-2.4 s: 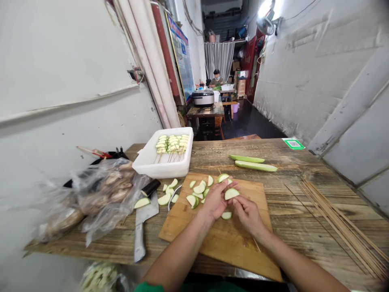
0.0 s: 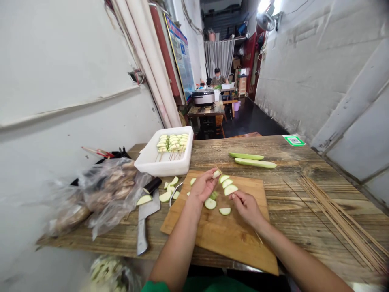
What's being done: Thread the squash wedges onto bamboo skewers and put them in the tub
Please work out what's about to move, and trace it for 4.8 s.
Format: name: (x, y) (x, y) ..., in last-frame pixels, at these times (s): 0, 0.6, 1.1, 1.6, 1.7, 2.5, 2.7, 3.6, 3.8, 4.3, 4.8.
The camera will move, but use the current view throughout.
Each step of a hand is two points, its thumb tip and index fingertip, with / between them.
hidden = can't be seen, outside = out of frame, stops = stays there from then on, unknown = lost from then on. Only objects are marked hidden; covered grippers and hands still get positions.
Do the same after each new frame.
pale green squash wedge: (217, 174) (211, 171) (209, 171) (209, 171) (209, 171) (211, 172) (212, 171) (215, 172) (215, 172) (216, 173) (220, 174)
left hand: (215, 174)/(216, 169) (210, 171)/(211, 171) (207, 171)/(207, 170) (208, 171)/(208, 169) (207, 171)/(208, 169) (210, 172)/(211, 170) (211, 173)/(212, 170) (214, 173)/(215, 172) (212, 170)/(215, 169) (213, 171)/(216, 170) (214, 170)/(219, 170)
right hand: (234, 196)/(229, 201) (231, 199)/(228, 204) (230, 202)/(229, 210) (230, 202)/(228, 209) (230, 202)/(228, 210) (231, 202)/(228, 209) (231, 202)/(228, 208) (230, 201)/(228, 209) (230, 201)/(228, 207) (229, 202)/(228, 209) (233, 197)/(229, 200)

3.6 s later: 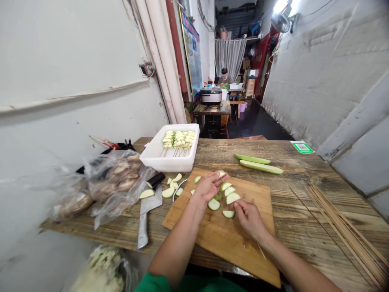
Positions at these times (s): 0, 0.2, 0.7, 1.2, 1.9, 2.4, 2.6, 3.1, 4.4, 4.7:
bamboo skewer with squash wedges: (232, 196) (231, 195) (232, 196) (234, 192) (240, 187) (236, 186) (236, 186) (241, 188) (236, 193) (236, 193)
pale green squash wedge: (221, 173) (220, 172) (222, 173) (226, 175) (234, 170) (226, 168) (228, 169) (232, 167) (226, 170) (227, 170)
left hand: (220, 174)/(220, 172) (218, 170)/(221, 169) (220, 171)/(222, 170) (221, 171)/(225, 171) (221, 192)/(220, 189) (237, 185)/(237, 187) (237, 184)/(237, 186) (243, 188)/(243, 189) (234, 174)/(235, 175) (227, 168)/(231, 169)
right hand: (235, 204)/(232, 211) (235, 203)/(232, 210) (234, 205)/(232, 211) (238, 200)/(233, 203) (243, 196)/(237, 198) (239, 202)/(234, 201) (240, 203)/(233, 201) (243, 200)/(238, 204) (239, 204)/(236, 209) (240, 203)/(235, 208)

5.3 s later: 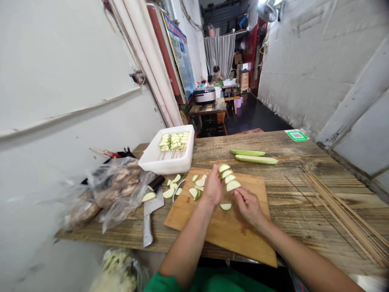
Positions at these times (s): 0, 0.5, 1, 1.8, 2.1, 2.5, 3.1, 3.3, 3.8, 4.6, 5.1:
bamboo skewer with squash wedges: (232, 183) (237, 178) (229, 185) (222, 192) (222, 192) (222, 192) (222, 191) stops
pale green squash wedge: (224, 168) (231, 163) (221, 169) (212, 179) (212, 179) (212, 179) (213, 179) (213, 179) (213, 179) (215, 179) (217, 178)
small squash wedge: hidden hidden (209, 162) (202, 167) (201, 166) (201, 165) (204, 165) (203, 165) (204, 166) (208, 166) (210, 166)
left hand: (215, 165)/(222, 163) (211, 205)/(220, 199) (206, 161)/(210, 161) (196, 160)/(205, 159) (193, 159)/(205, 156) (191, 160)/(202, 158) (202, 162)/(206, 162) (203, 162)/(206, 163) (204, 162)/(206, 162) (207, 163)/(209, 163) (210, 164)/(211, 165)
right hand: (236, 193)/(232, 196) (240, 188)/(234, 190) (234, 195)/(230, 198) (228, 201)/(225, 208) stops

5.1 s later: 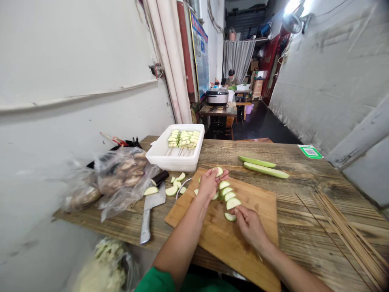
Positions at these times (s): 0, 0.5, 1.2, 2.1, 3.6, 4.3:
bamboo skewer with squash wedges: (232, 200) (232, 198) (233, 197) (228, 185) (188, 132) (187, 136)
pale green squash wedge: (224, 185) (226, 183) (227, 182) (224, 173) hidden hidden
small squash wedge: (219, 171) (221, 172) (223, 174) (219, 166) (190, 123) hidden
left hand: (219, 168)/(220, 170) (222, 169)/(224, 170) (224, 171)/(225, 172) (222, 169)/(223, 166) (190, 127)/(191, 129) (193, 127)/(190, 128)
right hand: (235, 210)/(232, 217) (236, 208)/(233, 216) (237, 209)/(233, 215) (237, 205)/(233, 210) (244, 204)/(234, 203) (242, 202)/(235, 205)

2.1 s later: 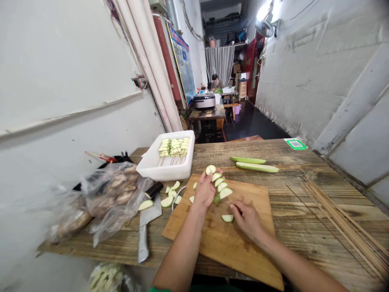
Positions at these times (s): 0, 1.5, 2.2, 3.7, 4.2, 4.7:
bamboo skewer with squash wedges: (222, 187) (178, 140) (177, 144) (174, 147) stops
small squash wedge: (210, 170) (178, 131) hidden hidden hidden hidden
thin bamboo skewer: hidden hidden hidden hidden (243, 192) (238, 209)
left hand: (214, 172)/(215, 169) (179, 134)/(181, 137) (182, 135)/(179, 136) (195, 209)/(197, 200) (220, 174)/(222, 173) (213, 172)/(216, 170)

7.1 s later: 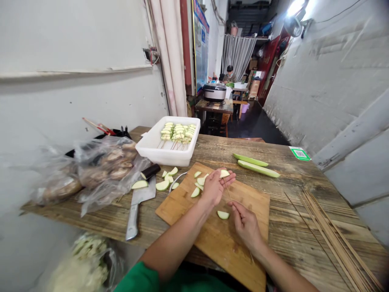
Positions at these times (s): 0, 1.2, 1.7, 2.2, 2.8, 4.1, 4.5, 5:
thin bamboo skewer: (233, 205) (243, 200) (240, 201) (231, 206) stops
half-moon squash wedge: (224, 173) (241, 191) (237, 193) (228, 199) (228, 198) stops
pale green squash wedge: hidden hidden hidden (214, 168) (215, 168) (217, 170) (219, 171) (222, 173)
left hand: (221, 169)/(225, 170) (209, 186)/(212, 180) (205, 170)/(208, 170) (213, 167)/(215, 167) (214, 166)/(215, 165) (216, 168)/(217, 166) (217, 169)/(219, 167) (220, 170)/(222, 168)
right hand: (233, 209)/(226, 204) (242, 199)/(236, 201) (239, 201)/(233, 203) (231, 207)/(226, 211) (231, 205)/(226, 211) stops

